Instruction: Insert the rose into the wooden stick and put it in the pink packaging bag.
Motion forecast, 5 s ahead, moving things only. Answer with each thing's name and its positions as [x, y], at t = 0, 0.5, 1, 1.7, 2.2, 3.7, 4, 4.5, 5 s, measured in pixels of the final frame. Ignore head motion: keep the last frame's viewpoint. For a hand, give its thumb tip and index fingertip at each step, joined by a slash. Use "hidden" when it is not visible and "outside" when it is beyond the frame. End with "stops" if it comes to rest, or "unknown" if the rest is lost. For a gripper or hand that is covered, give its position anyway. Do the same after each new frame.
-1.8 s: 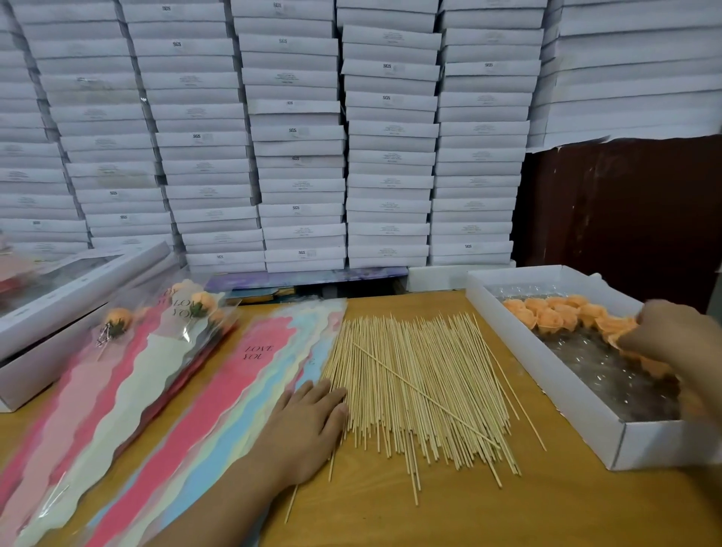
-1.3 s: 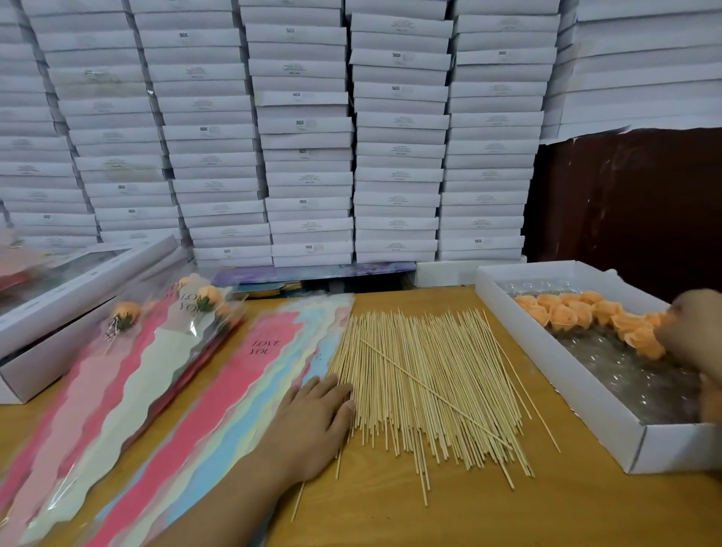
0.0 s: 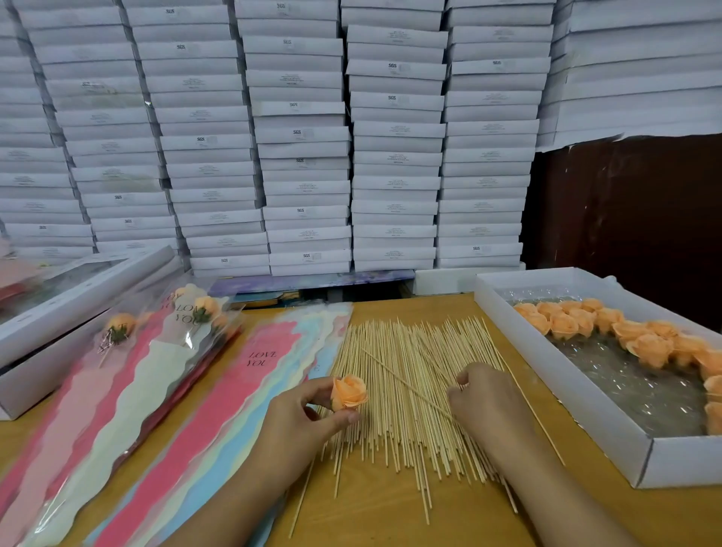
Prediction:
orange rose head: [349, 392] [328, 375] [255, 353] [264, 355] [267, 356] [265, 358] [266, 358] [267, 351] [338, 244]
thin wooden stick: [463, 390] [449, 376] [414, 388] [406, 389] [407, 392] [403, 397] [404, 398] [406, 394] [420, 348]
left hand: [357, 413]/[350, 382] [341, 399]/[335, 373] [269, 355]/[279, 355] [277, 356]/[288, 358] [279, 357]/[292, 358] [279, 360]/[290, 360] [278, 360]/[290, 359] [277, 353]/[295, 353] [232, 353]/[236, 346]
right hand: [456, 386]/[461, 388] [453, 371]/[451, 390] [427, 388]/[414, 385] [423, 390]/[412, 385] [420, 394]/[408, 389] [402, 400]/[404, 398] [408, 399]/[408, 410] [411, 394]/[412, 421] [432, 367]/[421, 360]

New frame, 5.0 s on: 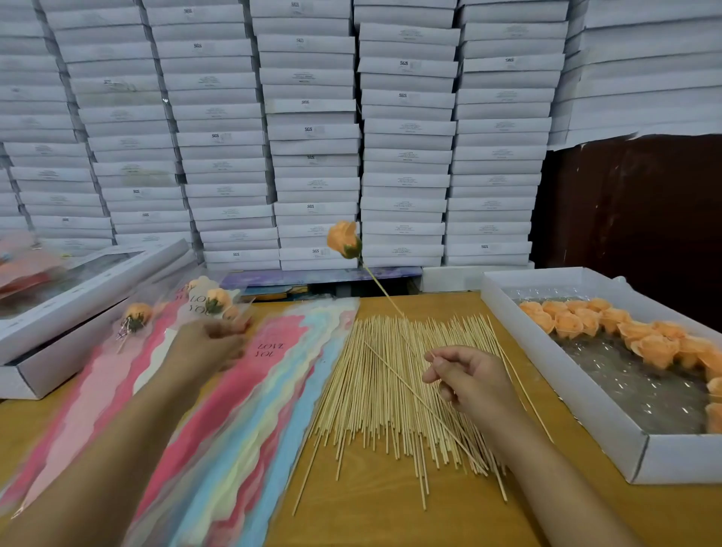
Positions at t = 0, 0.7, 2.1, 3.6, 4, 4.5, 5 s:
orange rose head: [344, 239] [367, 218] [367, 258] [425, 234] [486, 86] [415, 181] [413, 216]
thin wooden stick: [422, 342] [436, 341] [414, 392] [437, 366] [454, 222] [404, 320] [402, 347]
pink LOVE YOU packaging bag: [208, 420] [208, 423] [369, 470] [376, 516] [377, 521] [380, 518] [399, 517]
left hand: [242, 342]/[246, 335] [237, 390]/[218, 380] [378, 384]/[381, 395] [393, 418]/[378, 390] [395, 421]/[381, 395] [390, 409]/[382, 396] [404, 420]/[398, 407]
right hand: [433, 360]/[422, 354] [440, 354]/[432, 344] [405, 397]/[392, 390] [426, 359]/[421, 353] [436, 245]/[434, 241] [394, 315]/[395, 309] [391, 339]/[391, 335]

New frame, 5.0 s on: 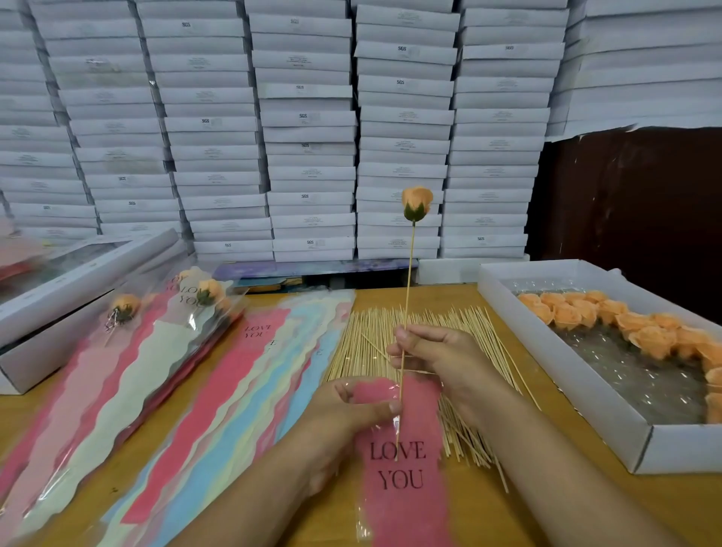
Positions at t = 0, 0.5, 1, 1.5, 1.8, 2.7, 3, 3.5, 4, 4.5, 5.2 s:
orange rose head: [416, 203] [426, 216] [416, 265] [398, 287] [411, 292] [408, 332] [387, 358] [386, 375] [378, 393] [365, 438] [368, 412]
thin wooden stick: [404, 338] [407, 350] [394, 411] [390, 433] [395, 433] [385, 474] [376, 493] [359, 492] [357, 496] [343, 514] [364, 504]
pink LOVE YOU packaging bag: [406, 513] [396, 514] [396, 512] [398, 512] [398, 512] [394, 513] [391, 514] [384, 513] [383, 512] [364, 516] [389, 503]
left hand: [406, 413]/[400, 400] [409, 425]/[405, 413] [401, 421]/[391, 409] [401, 412]/[386, 405] [405, 422]/[398, 412] [401, 422]/[389, 401] [403, 399]/[397, 404] [387, 379]/[393, 400] [364, 357]/[388, 385] [359, 356]/[391, 377] [349, 347]/[368, 345]
right hand: [393, 330]/[392, 326] [406, 305]/[401, 287] [407, 334]/[387, 330] [403, 344]/[376, 348] [418, 317]/[391, 318] [411, 324]/[411, 305] [389, 352]/[383, 332] [386, 352]/[371, 368] [371, 377]/[369, 380] [353, 400]/[354, 417] [370, 429]/[365, 396]

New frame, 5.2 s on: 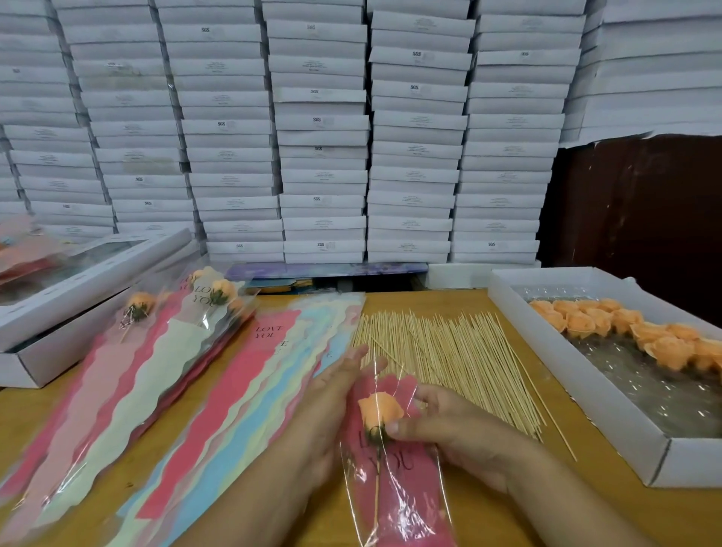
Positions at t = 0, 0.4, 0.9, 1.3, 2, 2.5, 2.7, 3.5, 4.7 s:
orange rose head: [380, 415] [411, 359] [406, 346] [413, 346] [403, 348] [415, 328] [417, 326] [429, 330] [360, 277]
thin wooden stick: [376, 508] [370, 489] [394, 477] [399, 477] [426, 472] [415, 450] [412, 448] [410, 453] [351, 422]
pink LOVE YOU packaging bag: [400, 508] [411, 472] [425, 460] [426, 460] [447, 462] [437, 442] [438, 441] [432, 440] [380, 394]
left hand: [362, 350]/[380, 349] [411, 413]/[412, 416] [408, 394]/[419, 423] [413, 415]/[404, 422] [421, 428]/[417, 432] [418, 412]/[408, 421] [421, 418]/[412, 414] [413, 440]/[407, 426] [367, 363]/[371, 369]
right hand: [383, 432]/[377, 399] [411, 372]/[411, 358] [404, 385]/[404, 387] [407, 382]/[405, 379] [408, 392]/[407, 389] [411, 387]/[408, 386] [412, 384]/[411, 384] [416, 372]/[407, 381] [423, 363]/[403, 372]

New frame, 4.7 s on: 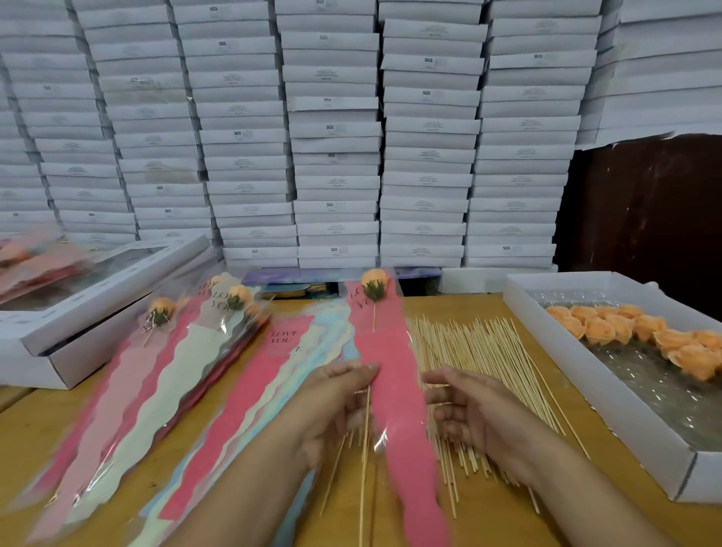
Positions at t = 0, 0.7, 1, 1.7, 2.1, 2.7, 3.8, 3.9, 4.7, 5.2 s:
orange rose head: [375, 284] [222, 268] [176, 304] stops
thin wooden stick: [367, 429] hidden hidden hidden [69, 421] stops
pink LOVE YOU packaging bag: [395, 400] [166, 373] [128, 393] [130, 388] [117, 399] stops
orange rose head: [696, 361] [696, 361] [696, 361] [696, 361] [696, 361] [696, 361] [692, 360] [684, 355] [582, 341] [477, 326]
left hand: [382, 370]/[385, 375] [168, 333]/[173, 334] [122, 379]/[114, 374] [123, 379]/[107, 379] [272, 329]/[272, 315] [324, 380]/[314, 384] [324, 382]/[312, 381] [325, 382]/[312, 382] [324, 382]/[312, 376] [369, 381]/[362, 349]
right hand: [438, 370]/[418, 378] [439, 377]/[418, 381] [436, 378]/[417, 380] [433, 382]/[418, 381] [438, 381]/[423, 377] [444, 379]/[429, 373] [679, 361]/[696, 351] [679, 367]/[693, 368] unknown

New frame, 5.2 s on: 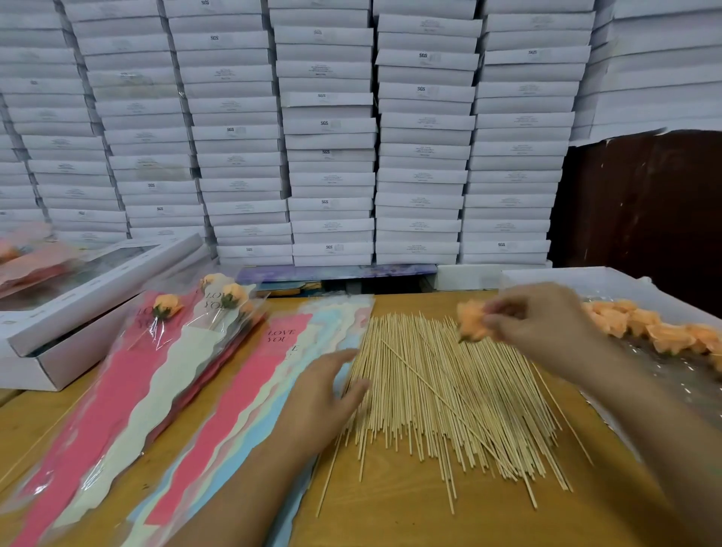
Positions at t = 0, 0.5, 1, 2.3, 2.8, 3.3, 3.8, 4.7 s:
orange rose head: [474, 320] [373, 377] [331, 344] [291, 337] [292, 337] [289, 338] [287, 338] [339, 252]
thin wooden stick: hidden hidden [446, 395] [431, 389] [431, 390] [423, 393] [420, 392] [433, 354]
left hand: [366, 378]/[358, 346] [387, 394]/[387, 381] [346, 353]/[353, 356] [309, 340]/[318, 341] [310, 340]/[321, 341] [308, 340]/[317, 340] [303, 341]/[313, 341] [291, 338]/[291, 333]
right hand: [478, 321]/[472, 318] [389, 362]/[382, 355] [438, 397]/[458, 419] [437, 390]/[433, 391] [435, 393]/[429, 393] [421, 394]/[418, 395] [419, 388]/[423, 411] [437, 361]/[424, 366]

